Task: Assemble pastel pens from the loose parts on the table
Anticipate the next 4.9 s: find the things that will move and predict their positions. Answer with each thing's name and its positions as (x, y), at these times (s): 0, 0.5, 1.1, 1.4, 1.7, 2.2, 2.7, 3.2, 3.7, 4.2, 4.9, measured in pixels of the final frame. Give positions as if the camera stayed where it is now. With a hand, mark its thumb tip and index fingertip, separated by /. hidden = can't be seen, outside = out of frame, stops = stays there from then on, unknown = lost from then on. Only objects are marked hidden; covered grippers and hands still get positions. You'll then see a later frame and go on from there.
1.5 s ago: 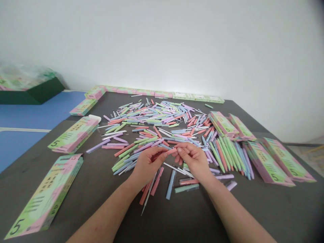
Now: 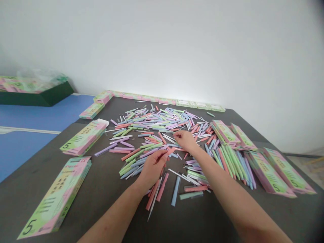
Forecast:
pink pen barrel: (169, 153) (169, 152) (167, 150) (172, 156) (175, 160) (177, 160) (174, 160) (166, 152) (163, 150) stops
white pen refill: (170, 139) (166, 137) (180, 142) (195, 148) (195, 149) (191, 151) (184, 154) (173, 143) (170, 139) stops
left hand: (169, 154)/(171, 156) (168, 155)/(172, 157) (167, 153)/(169, 153) (173, 158)/(175, 156) (175, 160)/(178, 159) (177, 162)/(180, 162) (176, 160)/(177, 163) (168, 152)/(171, 153) (164, 150)/(167, 150) stops
right hand: (176, 137)/(173, 137) (171, 140)/(170, 141) (179, 146)/(179, 147) (191, 151)/(192, 146) (191, 152)/(194, 148) (185, 157)/(184, 153) (195, 150)/(189, 146) (204, 143)/(199, 140) (181, 160)/(175, 157) (190, 157)/(182, 150) (206, 153)/(197, 150)

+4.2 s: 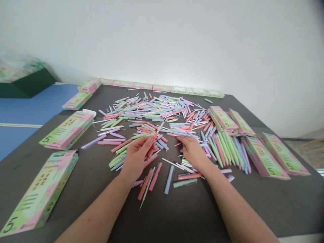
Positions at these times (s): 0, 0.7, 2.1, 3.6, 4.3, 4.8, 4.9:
pink pen barrel: (153, 138) (154, 138) (152, 137) (153, 138) (161, 144) (166, 149) (166, 150)
white pen refill: (160, 127) (161, 128) (157, 127) (159, 127) (172, 136) (177, 144) (177, 144)
small metal spring: hidden hidden hidden (174, 140) (181, 134) (193, 137) (192, 137)
left hand: (154, 139)/(158, 139) (155, 139)/(159, 140) (152, 137)/(156, 139) (154, 138)/(158, 142) (162, 146)/(164, 144) (167, 151)/(169, 151) (167, 151)/(169, 152)
right hand: (185, 145)/(176, 139) (202, 141)/(192, 138) (172, 136)/(167, 132) (176, 141)/(174, 141) (182, 137)/(182, 136) (196, 137)/(192, 134) (195, 137)/(191, 135)

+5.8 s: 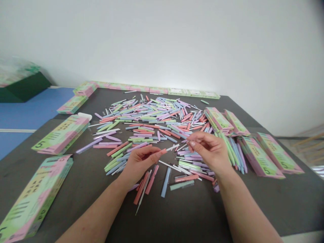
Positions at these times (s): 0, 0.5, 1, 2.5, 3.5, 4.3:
pink pen barrel: (161, 153) (162, 153) (164, 155) (147, 141) (140, 137) (147, 138)
white pen refill: (172, 148) (173, 148) (174, 151) (154, 133) (147, 128) (152, 130)
small metal spring: (185, 141) (184, 142) (179, 149) hidden hidden hidden
pink pen barrel with clip: (141, 188) (141, 188) (141, 188) (136, 194) (154, 168) (160, 162)
left hand: (162, 154)/(164, 154) (162, 154)/(164, 154) (166, 157)/(167, 158) (151, 141)/(153, 138) (142, 137)/(146, 137) (148, 140)/(150, 138)
right hand: (190, 144)/(188, 140) (189, 145)/(186, 142) (181, 149)/(179, 148) (154, 179)/(146, 184) (166, 161)/(162, 163) (158, 155)/(158, 156)

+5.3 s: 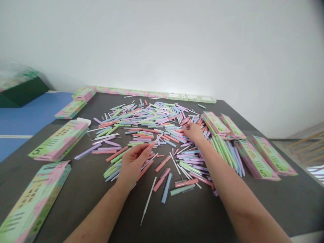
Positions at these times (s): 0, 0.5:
white pen refill: (158, 138) (162, 145)
pink pen tip section: (186, 126) (186, 136)
right hand: (185, 128)/(186, 129) (188, 135)/(186, 130)

